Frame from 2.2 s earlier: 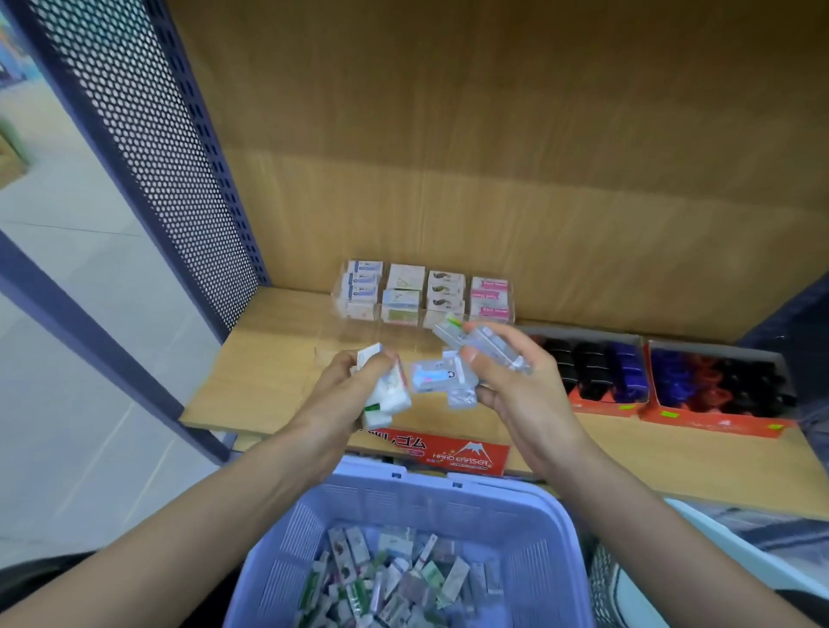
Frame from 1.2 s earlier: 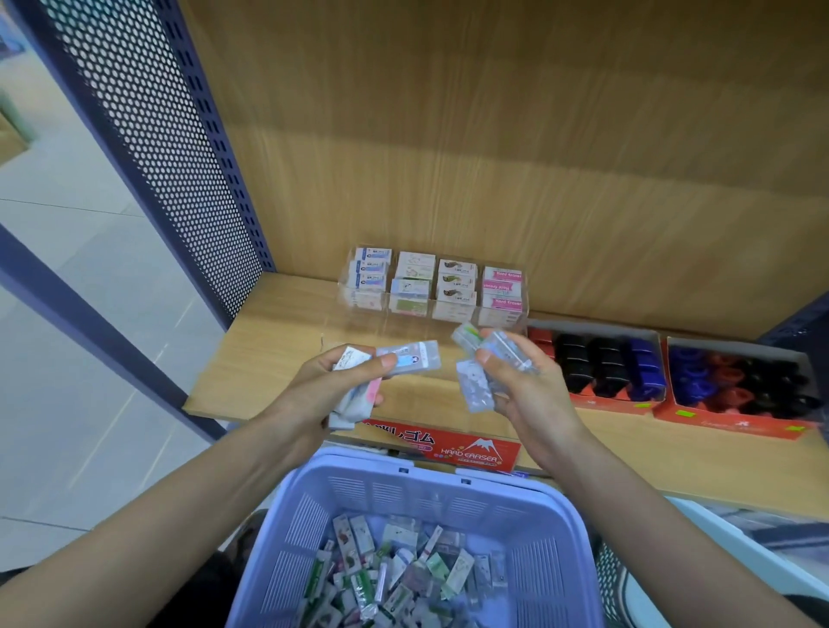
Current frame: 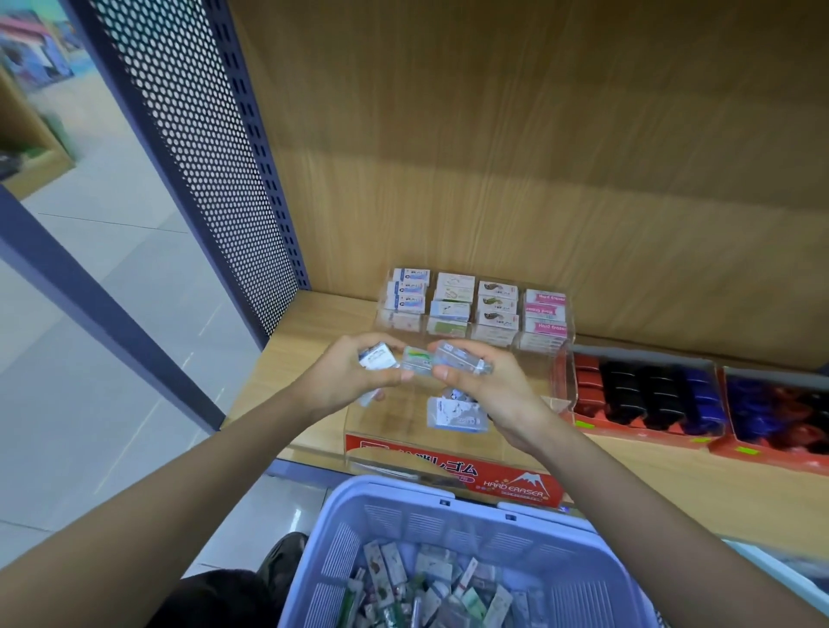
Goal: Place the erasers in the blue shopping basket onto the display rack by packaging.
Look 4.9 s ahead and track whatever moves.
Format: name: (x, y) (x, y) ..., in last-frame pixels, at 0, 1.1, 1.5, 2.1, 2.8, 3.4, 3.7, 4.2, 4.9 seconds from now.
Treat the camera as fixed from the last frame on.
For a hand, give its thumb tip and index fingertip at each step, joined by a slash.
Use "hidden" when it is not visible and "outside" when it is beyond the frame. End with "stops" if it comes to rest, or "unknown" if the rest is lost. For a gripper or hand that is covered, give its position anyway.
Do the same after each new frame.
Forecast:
green-label eraser in clear wrapper: (417, 360) (391, 371) (396, 354) stops
pale eraser in clear wrapper: (461, 359) (462, 338) (457, 333) (401, 355) hidden hidden hidden hidden hidden
blue eraser in clear wrapper: (457, 414) (440, 393) (424, 382) (357, 355) (338, 358) (360, 374) (348, 371) (370, 380) (342, 374)
blue eraser in clear wrapper: hidden (448, 373) (436, 367) (436, 391) (392, 356) (420, 377) (423, 367) (374, 358) (389, 356)
left hand: (408, 379)/(407, 359) (401, 353)/(390, 328) (413, 399)/(414, 368) (348, 367)/(347, 351) (329, 368)/(328, 353) (347, 387)/(350, 369) (339, 384)/(341, 366) (358, 392)/(363, 374) (334, 378)/(321, 393)
right hand: (430, 366)/(427, 343) (448, 337)/(451, 325) (439, 329)/(443, 317) (409, 348)/(412, 355) (394, 330)/(399, 324) (416, 388)/(426, 346) (420, 362)/(418, 343) (377, 366)/(375, 361) (390, 339)/(407, 335)

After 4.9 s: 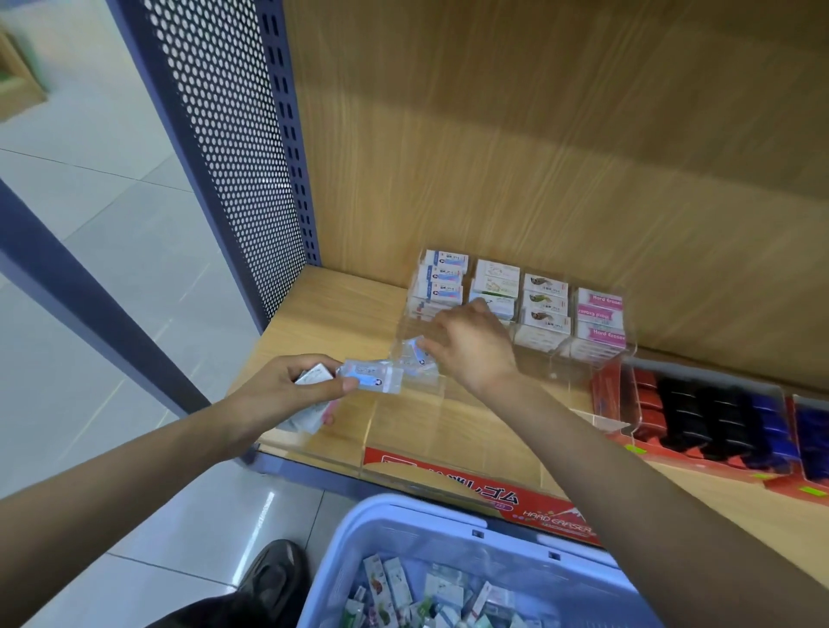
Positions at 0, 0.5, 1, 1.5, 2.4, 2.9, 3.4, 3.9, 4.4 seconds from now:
blue eraser in clear wrapper: (372, 377) (376, 382) (367, 374) (363, 378) (364, 376) (400, 369) (430, 341) (416, 343) hidden
blue eraser in clear wrapper: (417, 354) (412, 353) (420, 332) (414, 335) (416, 335) (418, 340) hidden hidden hidden
blue eraser in clear wrapper: hidden hidden hidden hidden hidden hidden (356, 365) (358, 366) (375, 364)
left hand: (362, 381)/(346, 399) (362, 389)/(358, 396) (355, 379)/(347, 392) (351, 383)/(346, 392) (354, 380)/(347, 396) (395, 389)/(384, 396) (350, 369)/(341, 375) (350, 371)/(344, 378) (370, 369)/(360, 378)
right hand: (422, 334)/(439, 330) (414, 357)/(428, 345) (454, 344)/(434, 330) (445, 353)/(424, 350) (431, 342)/(417, 325) (400, 384)/(400, 348) (433, 346)/(438, 319) (421, 358)/(420, 351) (404, 370)/(386, 338)

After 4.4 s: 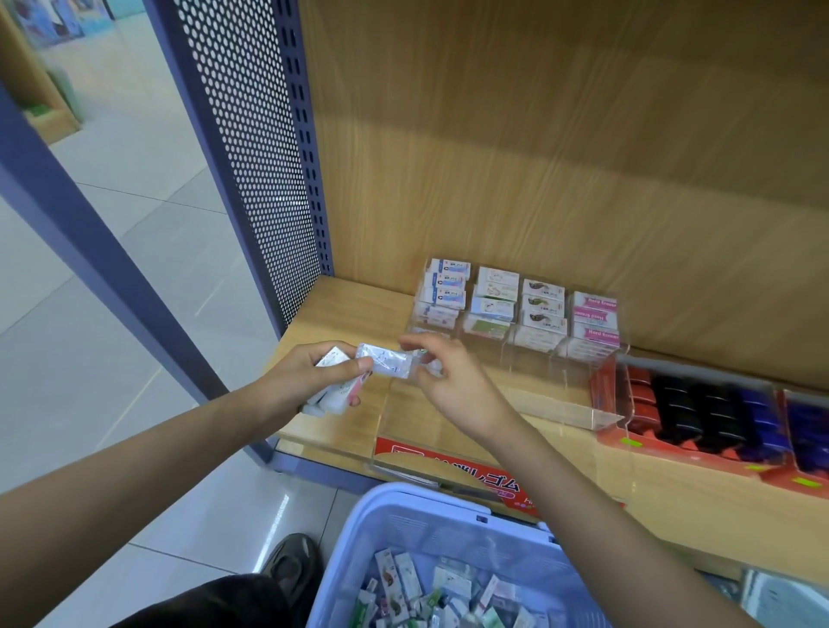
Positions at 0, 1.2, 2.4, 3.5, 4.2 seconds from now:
blue eraser in clear wrapper: (385, 360) (423, 347) hidden (431, 337) (431, 337)
white boxed eraser: hidden (356, 381) (472, 382) (486, 380) (475, 345)
white boxed eraser: hidden (337, 366) (395, 409) (398, 353) (397, 350)
white eraser with green stripe: hidden (329, 401) (375, 470) (397, 407) (388, 377)
left hand: (381, 360)/(372, 372) (368, 381)/(368, 361) (444, 346)/(451, 387) (442, 336)/(437, 348) (406, 334)/(411, 336)
right hand: (412, 365)/(394, 337) (448, 350)/(434, 339) (508, 400)/(500, 371) (487, 391)/(508, 358) (492, 352)/(490, 330)

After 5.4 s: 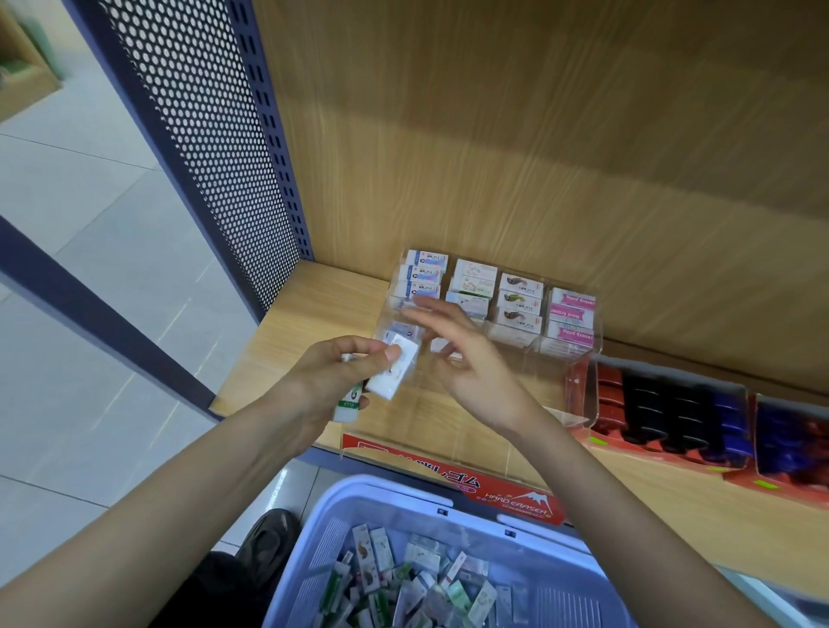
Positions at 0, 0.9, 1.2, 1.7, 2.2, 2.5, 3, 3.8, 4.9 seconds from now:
white boxed eraser: (394, 365) (446, 339) stops
white eraser with green stripe: (348, 395) (369, 363) (364, 361) (433, 402) (497, 354) (492, 351) (502, 362) stops
left hand: (400, 349)/(394, 352) (374, 352)/(370, 335) (378, 347)/(376, 331) (436, 401)/(426, 371) (407, 429)/(414, 383) (411, 424)/(415, 382) (387, 598)/(386, 573) outside/(422, 586) (442, 583)/(438, 571)
right hand: (433, 356)/(399, 318) (456, 359)/(465, 354) (450, 349)/(455, 335) (440, 416)/(437, 384) (525, 392)/(512, 367) (529, 403)/(511, 380) (559, 500)/(547, 486) outside/(481, 603) (465, 626)/(471, 622)

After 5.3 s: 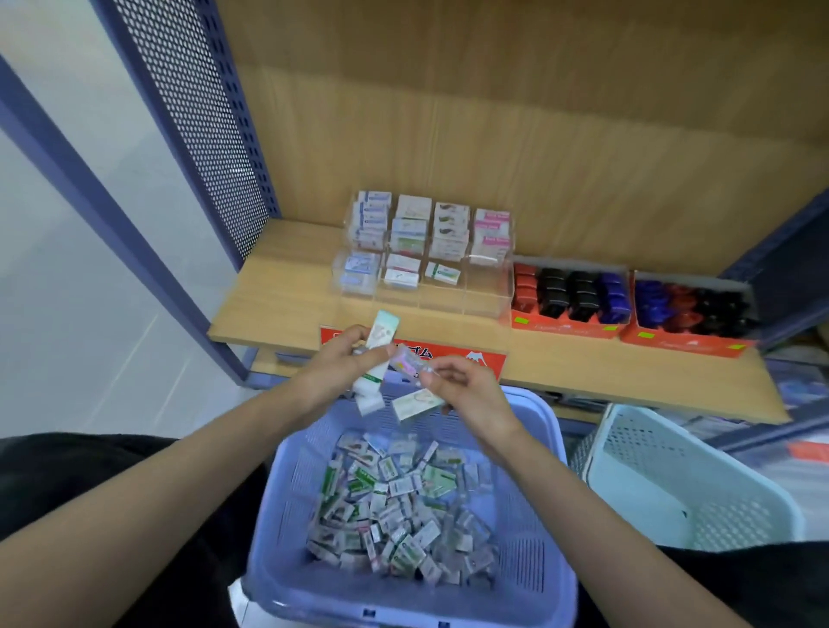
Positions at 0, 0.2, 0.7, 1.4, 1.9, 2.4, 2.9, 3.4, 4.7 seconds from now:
pink eraser in clear wrapper: (409, 363) (395, 327) (366, 251) (367, 239) stops
white eraser with mint end: (417, 404) (407, 364) (381, 288) (373, 266) (380, 259) (427, 277) (427, 261) (409, 259) (395, 278)
white eraser with mint end: (382, 330) (357, 295) (317, 232) (303, 231) (298, 222) (335, 232) (341, 234) (337, 230) (338, 217)
white eraser with green stripe: (370, 377) (347, 341) (328, 272) (305, 270) (303, 263) (332, 276) (339, 279) (333, 272) (335, 262)
white eraser in green sleeve: (369, 401) (344, 364) (332, 292) (308, 286) (306, 277) (334, 292) (337, 296) (333, 289) (333, 279)
left hand: (400, 345)/(392, 345) (384, 315)/(374, 307) (354, 248)/(340, 240) (324, 243)/(312, 240) (321, 235)/(311, 232) (355, 247)/(348, 243) (361, 246)/(351, 240) (357, 242)/(347, 241) (357, 228)/(349, 224)
right hand: (421, 376)/(422, 370) (407, 333)/(406, 326) (381, 262)/(381, 242) (375, 243)/(384, 245) (387, 241)/(394, 245) (441, 262)/(441, 270) (438, 271)/(449, 249) (415, 265)/(415, 252) (414, 263)/(391, 258)

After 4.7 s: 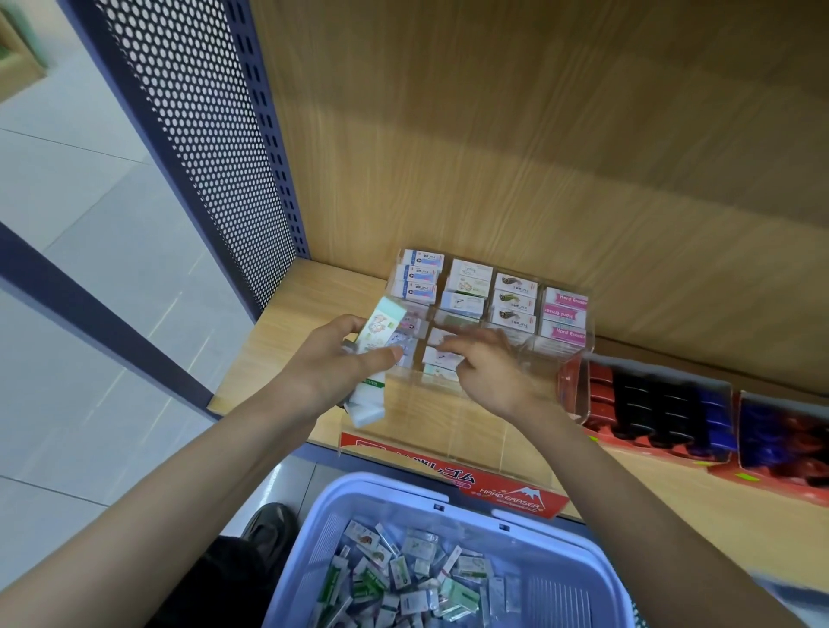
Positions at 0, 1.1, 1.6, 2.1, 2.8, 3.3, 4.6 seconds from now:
white eraser with mint end: (381, 324) (436, 364) (440, 366) hidden hidden hidden (460, 372)
white eraser with green stripe: (370, 387) (375, 393) (369, 393) (384, 384) (450, 387) (478, 389) (493, 364)
white eraser in green sleeve: (365, 413) (366, 418) (360, 418) (375, 410) (394, 422) (410, 441) (407, 414)
left hand: (405, 344)/(393, 333) (410, 349)/(398, 344) (404, 351)/(391, 346) (403, 320)/(388, 341) (438, 359)/(444, 362) (461, 398)/(460, 382) (442, 352)/(440, 359)
right hand: (465, 359)/(436, 344) (440, 366)/(438, 355) (465, 358)/(439, 335) (392, 377)/(400, 374) (445, 400)/(439, 370) (488, 388)/(494, 378) (490, 373)/(491, 357)

